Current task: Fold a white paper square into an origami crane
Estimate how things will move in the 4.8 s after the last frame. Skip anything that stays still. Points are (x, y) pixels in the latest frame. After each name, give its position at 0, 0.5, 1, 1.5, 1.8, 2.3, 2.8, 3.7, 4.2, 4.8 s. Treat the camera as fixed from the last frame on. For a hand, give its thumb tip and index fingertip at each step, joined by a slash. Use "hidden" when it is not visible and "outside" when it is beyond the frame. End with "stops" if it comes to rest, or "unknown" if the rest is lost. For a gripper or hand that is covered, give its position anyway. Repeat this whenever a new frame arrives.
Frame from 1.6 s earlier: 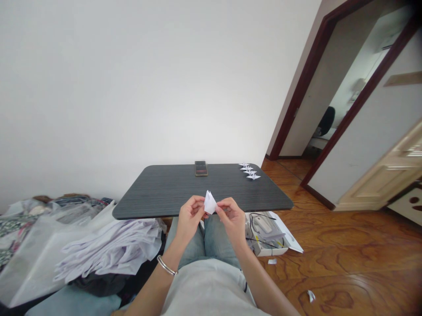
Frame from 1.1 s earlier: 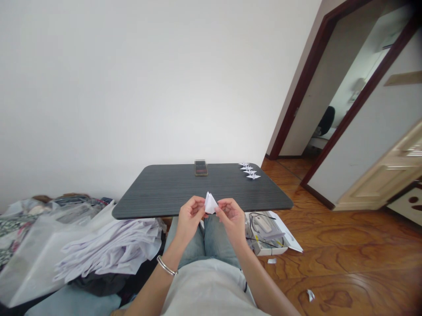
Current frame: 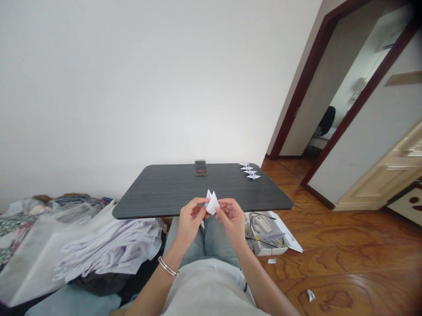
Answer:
left hand: (209, 207)/(210, 202) (209, 207)/(207, 198) (210, 208)/(206, 196) (210, 209)/(207, 198) (208, 208)/(206, 197) (207, 207)/(205, 192) (207, 207)/(209, 204) (212, 214)/(212, 210) (210, 212)/(212, 212) (211, 211)/(209, 210)
right hand: (217, 208)/(219, 204) (217, 208)/(218, 203) (216, 207)/(216, 204) (217, 208)/(218, 203) (217, 208)/(218, 205) (219, 209)/(213, 205) (215, 212)/(213, 211) (215, 210)/(215, 210) (217, 210)/(217, 213) (217, 207)/(219, 204)

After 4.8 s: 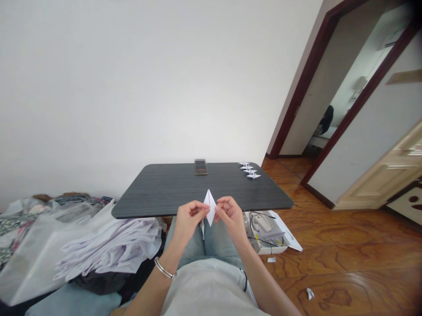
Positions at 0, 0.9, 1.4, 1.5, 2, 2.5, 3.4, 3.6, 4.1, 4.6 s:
left hand: (211, 210)/(208, 210) (210, 209)/(201, 201) (209, 208)/(202, 198) (210, 209)/(203, 199) (213, 210)/(214, 207) (211, 209)/(213, 208) (209, 208)/(211, 202) (210, 209)/(212, 204) (211, 213)/(213, 212) (206, 210)/(211, 210)
right hand: (217, 207)/(219, 204) (212, 210)/(215, 217) (214, 207)/(215, 217) (214, 207)/(214, 215) (217, 205)/(212, 210) (216, 207)/(212, 211) (217, 207)/(213, 211) (217, 206)/(215, 211) (218, 205)/(218, 211) (215, 208)/(215, 215)

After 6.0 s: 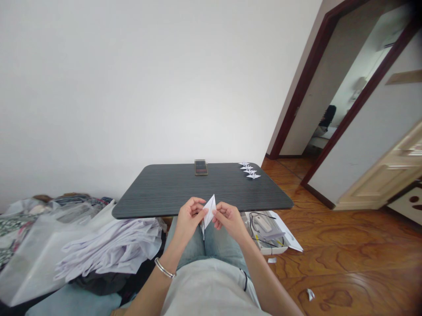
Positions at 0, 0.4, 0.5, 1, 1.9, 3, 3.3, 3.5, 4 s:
left hand: (209, 209)/(205, 205) (209, 209)/(207, 203) (211, 210)/(208, 205) (207, 206)/(205, 203) (209, 207)/(209, 203) (209, 207)/(211, 207) (209, 208)/(211, 210) stops

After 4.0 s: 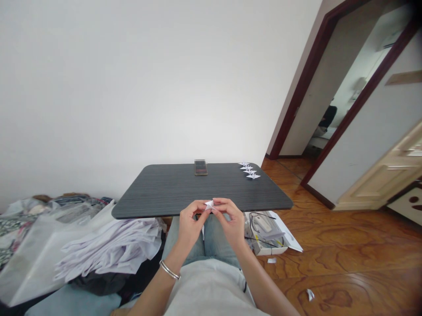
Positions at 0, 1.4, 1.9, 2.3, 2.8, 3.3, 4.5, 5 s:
partly folded white origami paper: (210, 205) (213, 208) (216, 206) (219, 206) (222, 206) (222, 207) (219, 206) (215, 206)
left hand: (210, 210)/(210, 213) (212, 213)/(210, 216) (217, 212)/(217, 209) (216, 213)/(219, 209) (217, 219)/(223, 205) (218, 225)/(224, 205) (214, 215)/(215, 198) (216, 211)/(211, 214)
right hand: (215, 210)/(212, 211) (215, 213)/(217, 216) (219, 208)/(222, 213) (219, 208)/(221, 208) (221, 208)/(221, 205) (221, 208)/(219, 205) (223, 206)/(223, 208) (217, 209)/(219, 213)

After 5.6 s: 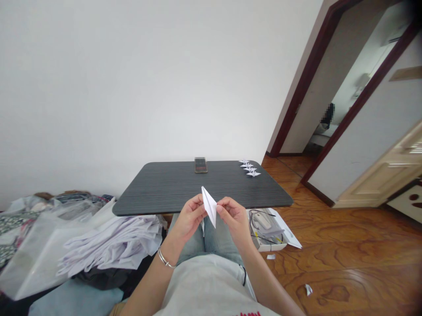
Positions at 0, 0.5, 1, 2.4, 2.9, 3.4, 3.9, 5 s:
partly folded white origami paper: (210, 206) (209, 206) (201, 200) stops
left hand: (210, 206)/(210, 204) (211, 208)/(213, 201) (202, 200)/(202, 192) (201, 201)/(202, 192) (198, 200)/(199, 192) (199, 198)/(199, 192) (199, 199)/(199, 193) (200, 200)/(200, 196)
right hand: (217, 206)/(217, 209) (214, 209)/(217, 211) (207, 217)/(212, 217) (215, 213)/(214, 220) (214, 212)/(210, 219) (213, 214)/(215, 211) (214, 210)/(215, 211) (215, 208)/(216, 210)

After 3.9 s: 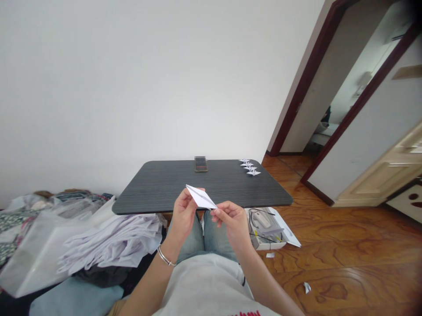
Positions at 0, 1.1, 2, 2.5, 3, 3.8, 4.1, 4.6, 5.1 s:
partly folded white origami paper: (201, 197) (202, 197) (200, 197) (202, 198) (208, 200) (211, 204) (213, 206) (213, 203) (213, 200)
left hand: (198, 198)/(199, 192) (200, 198)/(199, 195) (198, 198)/(198, 195) (199, 198)/(199, 196) (207, 200)/(208, 201) (210, 207)/(208, 209) (210, 208)/(210, 209) (210, 206)/(205, 202) (210, 202)/(211, 206)
right hand: (213, 209)/(215, 210) (214, 207)/(215, 209) (213, 207)/(210, 213) (214, 207)/(213, 217) (212, 208)/(215, 201) (215, 209)/(214, 211) (215, 211)/(217, 213) (217, 208)/(221, 208) (215, 205)/(216, 209)

